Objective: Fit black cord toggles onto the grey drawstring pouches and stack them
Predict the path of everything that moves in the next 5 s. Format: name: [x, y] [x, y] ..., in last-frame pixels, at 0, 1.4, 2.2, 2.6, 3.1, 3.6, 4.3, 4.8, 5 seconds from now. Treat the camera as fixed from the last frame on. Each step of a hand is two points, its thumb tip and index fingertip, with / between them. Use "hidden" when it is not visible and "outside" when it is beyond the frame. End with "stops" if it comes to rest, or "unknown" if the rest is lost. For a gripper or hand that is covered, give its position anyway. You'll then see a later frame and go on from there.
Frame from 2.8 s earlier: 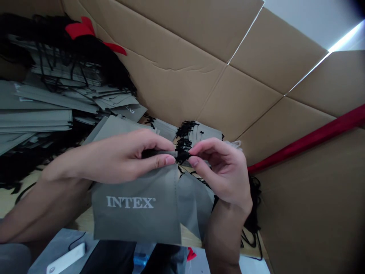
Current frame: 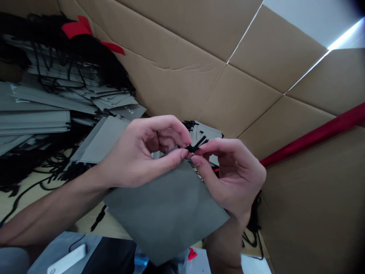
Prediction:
grey drawstring pouch: [167, 205] [183, 183] [181, 187] [176, 194] [175, 199] [182, 195] [180, 195] [182, 193] [182, 191]
left hand: [189, 153]/[190, 149] [187, 158]/[196, 161] [180, 162]/[178, 169] [177, 165]/[178, 171] [180, 164]/[180, 168] [175, 166]/[176, 177] [184, 167]/[186, 166] [184, 163]/[186, 166] [183, 165]/[184, 168]
right hand: [190, 154]/[201, 154] [197, 163]/[194, 159] [194, 162]/[189, 164] [191, 170]/[187, 169] [188, 168]/[189, 165] [194, 169]/[189, 174] [196, 165]/[193, 166] stops

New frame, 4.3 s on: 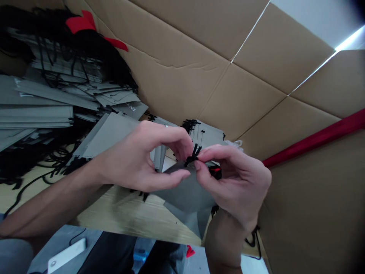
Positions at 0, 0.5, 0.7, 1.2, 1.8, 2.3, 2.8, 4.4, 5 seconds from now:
grey drawstring pouch: [181, 193] [183, 191] [184, 189] [179, 197] [183, 182] [156, 191] [149, 194] [143, 199] [130, 216]
left hand: [186, 165]/[189, 164] [186, 161]/[189, 165] [186, 163]/[187, 166] [187, 163]/[183, 175] [191, 163]/[192, 164] [178, 161]/[174, 175] [176, 162]/[162, 175] unknown
right hand: [198, 164]/[196, 165] [200, 165]/[199, 166] [199, 165]/[197, 167] [199, 168]/[199, 171] [208, 159]/[212, 160] [180, 178]/[189, 171] [188, 178]/[201, 159] [187, 172]/[189, 169] [201, 155]/[199, 177]

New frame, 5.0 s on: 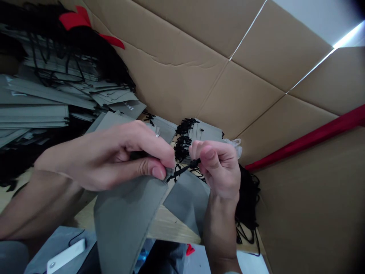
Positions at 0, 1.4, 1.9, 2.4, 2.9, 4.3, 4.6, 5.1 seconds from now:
grey drawstring pouch: [127, 217] [137, 204] [139, 202] [129, 210] [142, 196] [143, 187] [162, 164] [171, 125]
left hand: [170, 168]/[161, 182] [174, 152]/[155, 168] [173, 153]/[155, 171] [174, 158]/[150, 174] [178, 149]/[160, 166] [178, 143]/[163, 156] [173, 147]/[176, 153] [172, 103]/[155, 94]
right hand: [199, 153]/[198, 175] [225, 155]/[203, 159] [177, 167]/[187, 157] [188, 162]/[194, 148] [201, 141]/[195, 165] [189, 156]/[194, 146] [204, 138]/[208, 128] [190, 138]/[199, 142]

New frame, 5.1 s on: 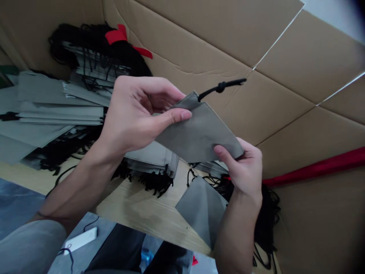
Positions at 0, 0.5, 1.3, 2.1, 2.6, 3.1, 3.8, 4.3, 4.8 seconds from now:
grey drawstring pouch: [197, 133] [204, 109] [184, 72] [184, 73] [182, 71] [178, 97] [173, 137] [161, 165] [148, 132]
grey drawstring pouch: [149, 153] [149, 153] [149, 153] [144, 134] [143, 132] [138, 140] [122, 142] hidden hidden
left hand: [206, 115]/[189, 105] [177, 102]/[167, 99] [156, 69]/[145, 75] [145, 68]/[142, 72] [146, 67]/[141, 69] [169, 81]/[155, 85] [171, 107]/[165, 112] [183, 134]/[182, 131] [148, 109]/[149, 98]
right hand: [212, 146]/[220, 151] [220, 140]/[224, 146] [164, 154]/[175, 154] [178, 139]/[189, 142] [180, 136]/[184, 138] [165, 150]/[174, 151] [192, 173]/[194, 155] [200, 158]/[201, 157] [176, 139]/[183, 140]

